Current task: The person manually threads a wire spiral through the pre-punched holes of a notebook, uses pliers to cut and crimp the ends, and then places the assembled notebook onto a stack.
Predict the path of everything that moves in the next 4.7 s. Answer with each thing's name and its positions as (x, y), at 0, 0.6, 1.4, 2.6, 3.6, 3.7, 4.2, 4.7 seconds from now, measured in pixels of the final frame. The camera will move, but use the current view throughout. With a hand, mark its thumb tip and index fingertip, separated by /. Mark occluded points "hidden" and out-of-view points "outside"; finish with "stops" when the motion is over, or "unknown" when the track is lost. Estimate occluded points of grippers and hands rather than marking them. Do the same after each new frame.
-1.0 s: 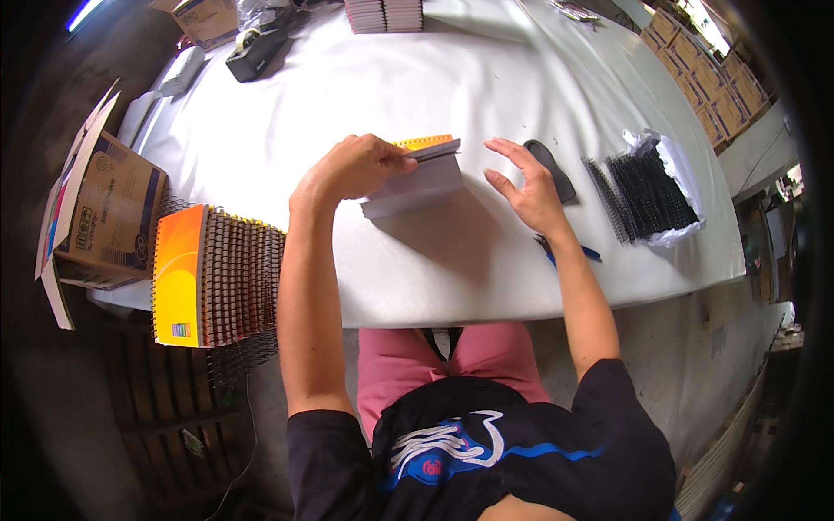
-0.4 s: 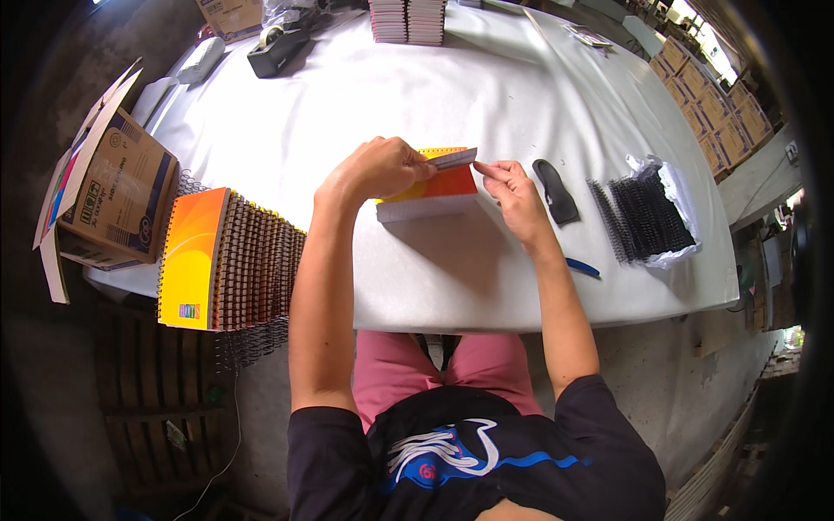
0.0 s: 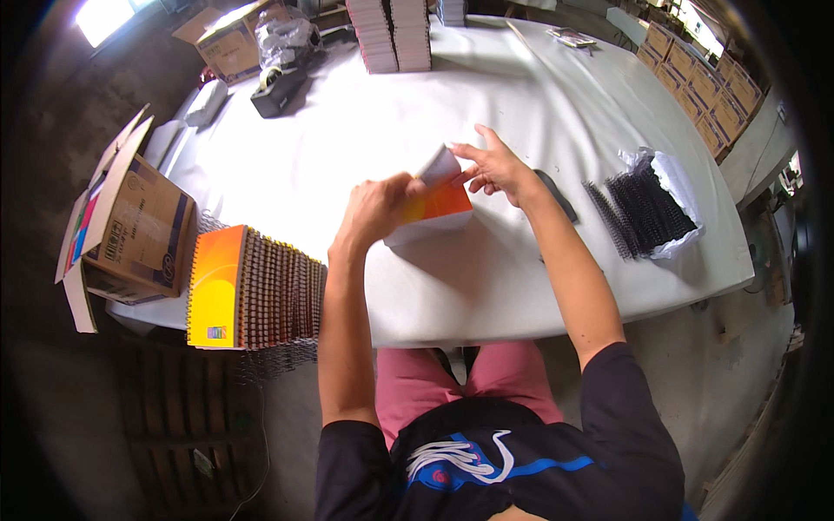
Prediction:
yellow-orange notebook: (420, 186) (449, 238) (441, 289) (445, 292) (468, 302) (470, 303) (461, 294) (463, 294)
black wire spiral: hidden hidden (608, 183) (508, 291) (537, 319) (526, 317) (520, 311) (516, 303)
black rubber pad: (558, 197) (558, 197) (558, 197) (558, 197) (511, 288) (552, 308) (497, 266) (536, 266)
left hand: (423, 186)/(414, 188) (442, 249)/(455, 215) (478, 290)/(447, 278) (478, 294)/(445, 275) (495, 316)/(459, 300) (495, 315)/(459, 300) (492, 310)/(453, 291) (487, 303)/(448, 278)
right hand: (450, 145)/(478, 136) (483, 252)/(474, 228) (612, 183)/(604, 165) (505, 297)/(494, 275) (514, 297)/(510, 290) (514, 291)/(511, 285) (501, 276)/(494, 275) (489, 267)/(484, 268)

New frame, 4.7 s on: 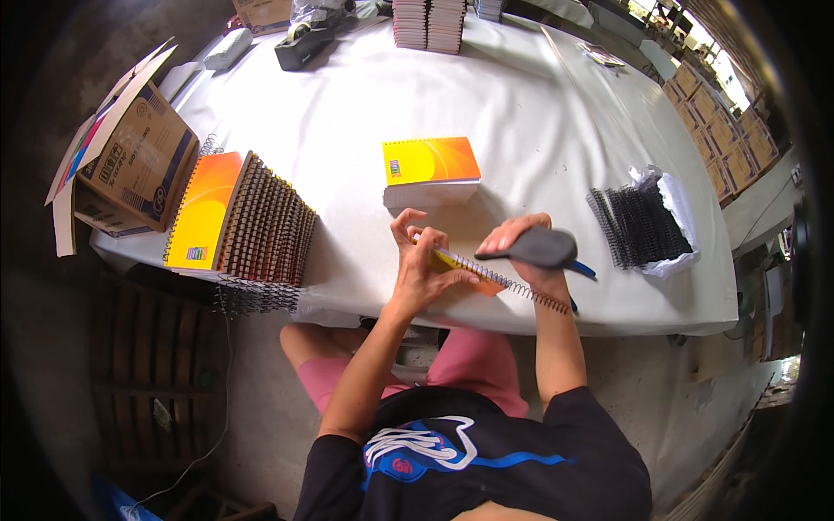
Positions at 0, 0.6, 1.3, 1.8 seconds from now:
yellow-orange notebook: (456, 266) (464, 273) (464, 262) (452, 228)
black wire spiral: (508, 284) (487, 278) (476, 250) (458, 230)
black rubber pad: (536, 247) (490, 236) (525, 204) (525, 204)
blue-handled pliers: (577, 272) (577, 272) (558, 266) (465, 289)
left hand: (478, 280)/(444, 247) (477, 283)/(427, 228) (444, 249)/(438, 243) (438, 266)/(429, 241)
right hand: (488, 241)/(482, 241) (478, 240)/(466, 232) (549, 273)/(569, 243) (453, 310)/(457, 273)

